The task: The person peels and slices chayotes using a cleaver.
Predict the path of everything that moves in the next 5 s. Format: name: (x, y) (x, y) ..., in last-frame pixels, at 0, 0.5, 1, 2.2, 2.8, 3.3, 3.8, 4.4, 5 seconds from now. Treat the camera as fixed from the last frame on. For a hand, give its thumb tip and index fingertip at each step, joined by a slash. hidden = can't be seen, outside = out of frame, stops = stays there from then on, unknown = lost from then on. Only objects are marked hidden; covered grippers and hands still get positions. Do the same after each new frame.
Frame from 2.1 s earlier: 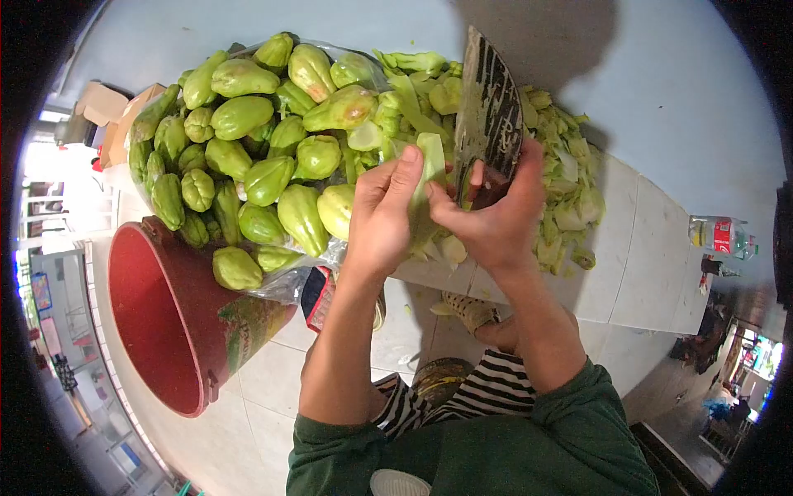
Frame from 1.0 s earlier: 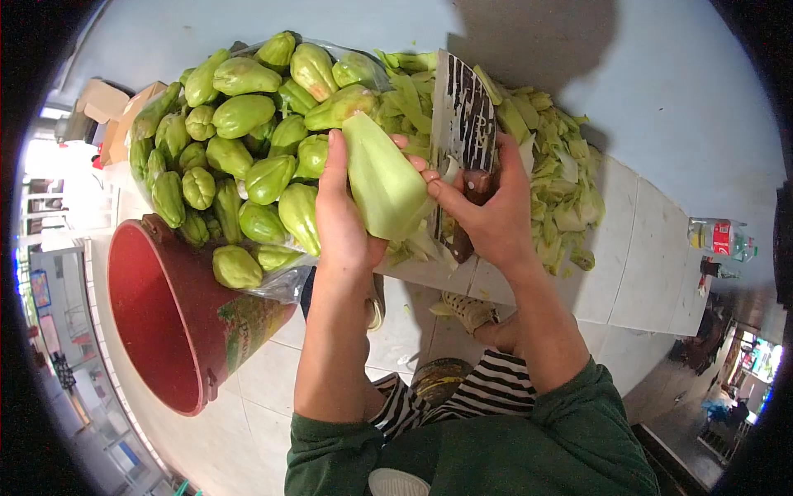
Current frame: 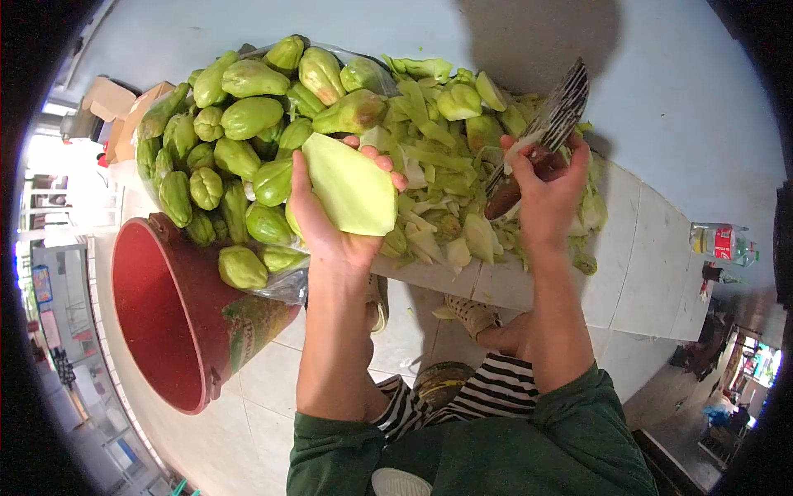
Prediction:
cleaver with wooden handle: (549, 130) (524, 141) (512, 136) (497, 126) (494, 130) (506, 131) (512, 133) (508, 128) (503, 127)
peeled chayote half: (349, 186) (423, 171) (426, 171) (406, 176) (394, 180) (398, 175) (416, 175) (409, 176) (418, 178)
left hand: (304, 152)/(350, 140) (458, 192)/(442, 164) (463, 187)/(451, 158) (439, 178)/(424, 152) (420, 166)/(403, 150) (426, 172)/(411, 153) (451, 190)/(437, 160) (442, 179)/(429, 157) (447, 182)/(435, 160)
right hand: (513, 149)/(549, 131) (499, 164)/(535, 136) (479, 171)/(513, 139) (458, 190)/(497, 142) (459, 194)/(490, 153) (469, 184)/(504, 142) (471, 177)/(506, 141) (465, 180)/(509, 136) (463, 186)/(502, 139)

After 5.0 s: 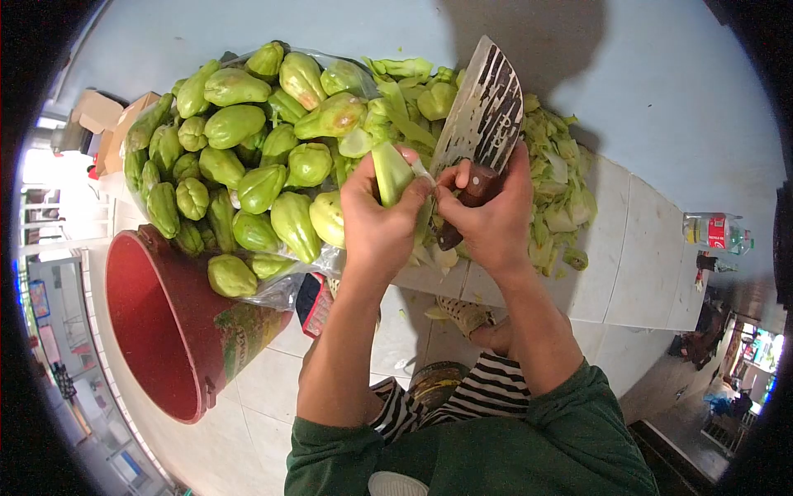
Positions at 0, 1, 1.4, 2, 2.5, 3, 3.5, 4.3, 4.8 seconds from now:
cleaver with wooden handle: (481, 125) (496, 125) (490, 125) (494, 132) (513, 132) (530, 132) (526, 132) (558, 134) (599, 145)
peeled chayote half: (395, 181) (397, 199) (388, 197) (381, 199) (373, 190) (390, 172) (383, 180) (335, 230) (169, 336)
left hand: (425, 184)/(412, 162) (411, 179)/(400, 157) (404, 177)/(390, 159) (391, 173)/(376, 158) (400, 184)/(387, 164) (411, 185)/(397, 146) (413, 188)/(393, 140) (327, 225)/(341, 200) (165, 337)/(165, 329)
right hand: (441, 187)/(480, 138) (448, 188)/(478, 152) (442, 184)/(482, 146) (437, 196)/(474, 154) (468, 179)/(506, 146) (492, 167)/(527, 139) (491, 166)/(524, 136) (534, 151)/(552, 133) (587, 152)/(590, 141)

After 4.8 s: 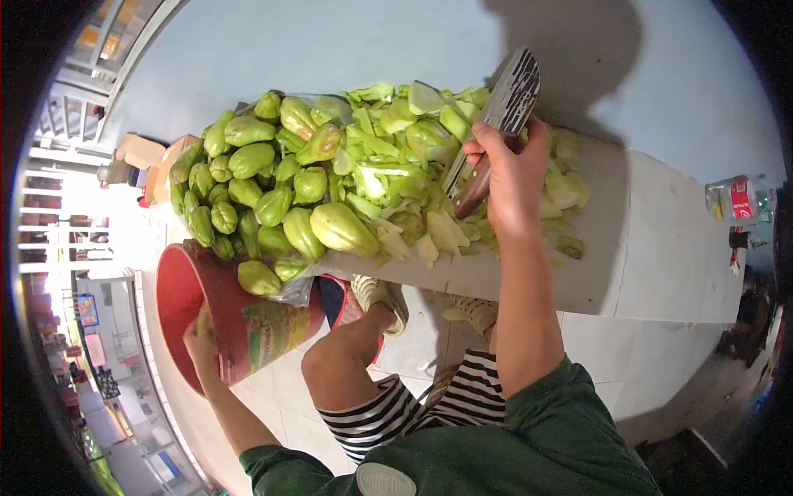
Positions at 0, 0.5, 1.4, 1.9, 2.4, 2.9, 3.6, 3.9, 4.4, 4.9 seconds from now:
cleaver with wooden handle: (504, 114) (521, 111) (496, 107) (490, 107) (493, 105) (510, 104) (423, 115) (354, 175) (327, 187) (337, 183)
peeled chayote half: (426, 98) (426, 98) (431, 95) (448, 89) (466, 91) (452, 74) (350, 146) (320, 178) (299, 187) (301, 184)
left hand: (199, 323)/(201, 318) (350, 155)/(331, 130) (425, 97)/(415, 87) (425, 82)/(415, 77) (444, 87)/(440, 85) (415, 80)/(417, 81) (305, 131)/(344, 113) (279, 174)/(305, 152) (243, 177)/(272, 158) (249, 169)/(275, 150)
right hand: (480, 124)/(504, 114) (489, 125)/(513, 113) (476, 133)/(492, 110) (472, 132)/(488, 110) (473, 128)/(491, 109) (489, 124)/(509, 108) (436, 146)/(434, 144) (391, 181)/(393, 196) (350, 192)/(358, 206) (358, 194)/(366, 203)

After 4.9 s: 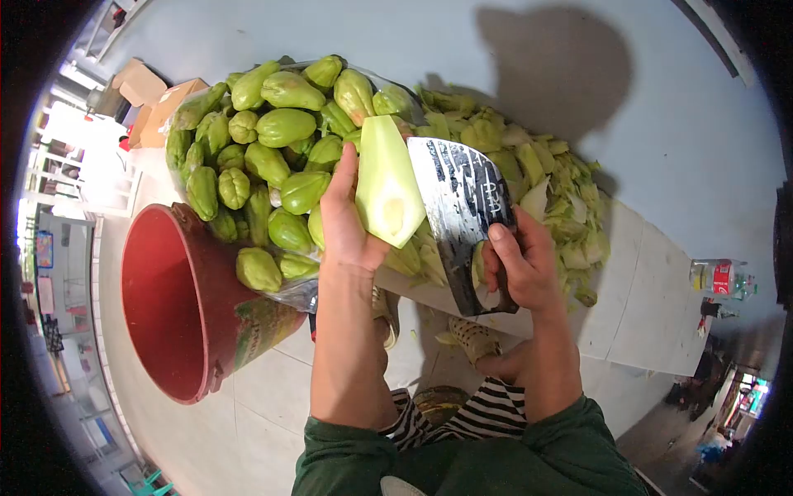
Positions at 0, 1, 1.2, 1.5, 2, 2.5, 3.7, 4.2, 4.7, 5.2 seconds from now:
cleaver with wooden handle: (461, 203) (490, 184) (487, 188) (490, 183) (491, 186) (492, 189) (456, 229) (390, 250) (410, 239) (414, 230)
peeled chayote half: (388, 184) (427, 181) (429, 186) (430, 181) (440, 185) (445, 188) (380, 169) (352, 178) (390, 179) (409, 178)
left hand: (347, 145)/(391, 134) (389, 142)/(429, 135) (400, 140)/(435, 141) (393, 142)/(430, 136) (409, 145)/(443, 139) (417, 147)/(456, 144) (325, 162)/(361, 125) (297, 182)/(336, 136) (334, 176)/(384, 147) (353, 172)/(407, 147)
right hand: (493, 226)/(489, 235) (514, 212)/(499, 224) (514, 213)/(499, 227) (512, 215)/(497, 225) (513, 213)/(499, 225) (513, 215)/(499, 225) (465, 248)/(477, 246) (421, 304)/(428, 266) (437, 279)/(446, 267) (443, 275)/(451, 265)

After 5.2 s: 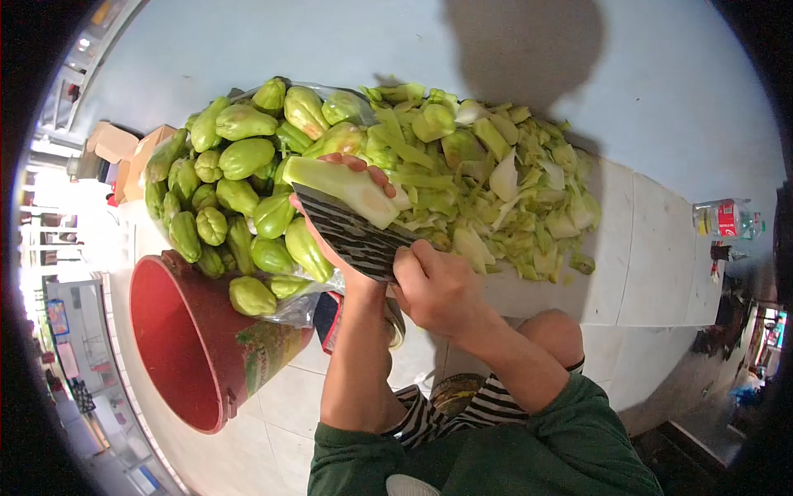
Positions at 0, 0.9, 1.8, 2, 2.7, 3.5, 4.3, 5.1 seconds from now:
cleaver with wooden handle: (359, 239) (365, 210) (397, 192) (405, 186) (428, 174) (401, 196) (405, 193) (404, 176)
peeled chayote half: (343, 190) (359, 184) (345, 170) (348, 174) (324, 182) (319, 186) (327, 182) (343, 182)
left hand: (288, 197)/(334, 159) (304, 181)/(354, 153) (344, 157)/(351, 131) (338, 161)/(349, 134) (276, 163)/(320, 126) (267, 167)/(309, 133) (283, 159)/(327, 135) (292, 163)/(337, 135)
right hand: (398, 279)/(404, 267) (398, 263)/(405, 250) (415, 228)/(425, 217) (422, 224)/(433, 207) (453, 193)/(453, 195) (419, 204)/(430, 219) (423, 196)/(433, 217) (420, 193)/(426, 214)

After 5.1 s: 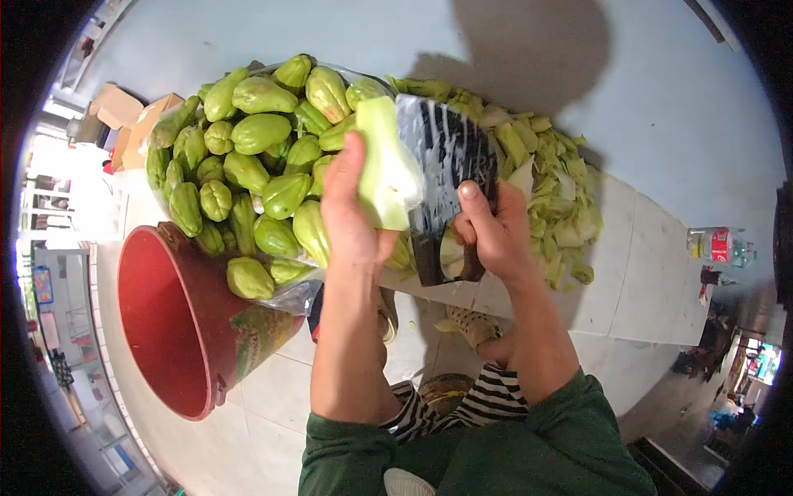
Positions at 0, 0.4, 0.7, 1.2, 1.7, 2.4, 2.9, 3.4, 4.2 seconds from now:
cleaver with wooden handle: (446, 167) (443, 176) (440, 166) (436, 165) (429, 172) (366, 230) (404, 185) (363, 245) (366, 231)
peeled chayote half: (385, 165) (385, 163) (387, 165) (387, 164) (368, 143) (322, 165) (325, 164) (317, 170) (347, 171)
left hand: (337, 137)/(382, 117) (344, 132)/(390, 114) (347, 137)/(388, 122) (365, 138)/(397, 128) (381, 140)/(363, 122) (264, 162)/(305, 123) (270, 163)/(313, 122) (257, 180)/(295, 133) (277, 181)/(322, 135)
right hand: (462, 185)/(460, 207) (460, 186)/(463, 213) (457, 180)/(458, 206) (452, 185)/(455, 198) (445, 191)/(444, 193) (410, 265)/(411, 246) (428, 233)/(433, 222) (404, 285)/(400, 251) (407, 276)/(407, 246)

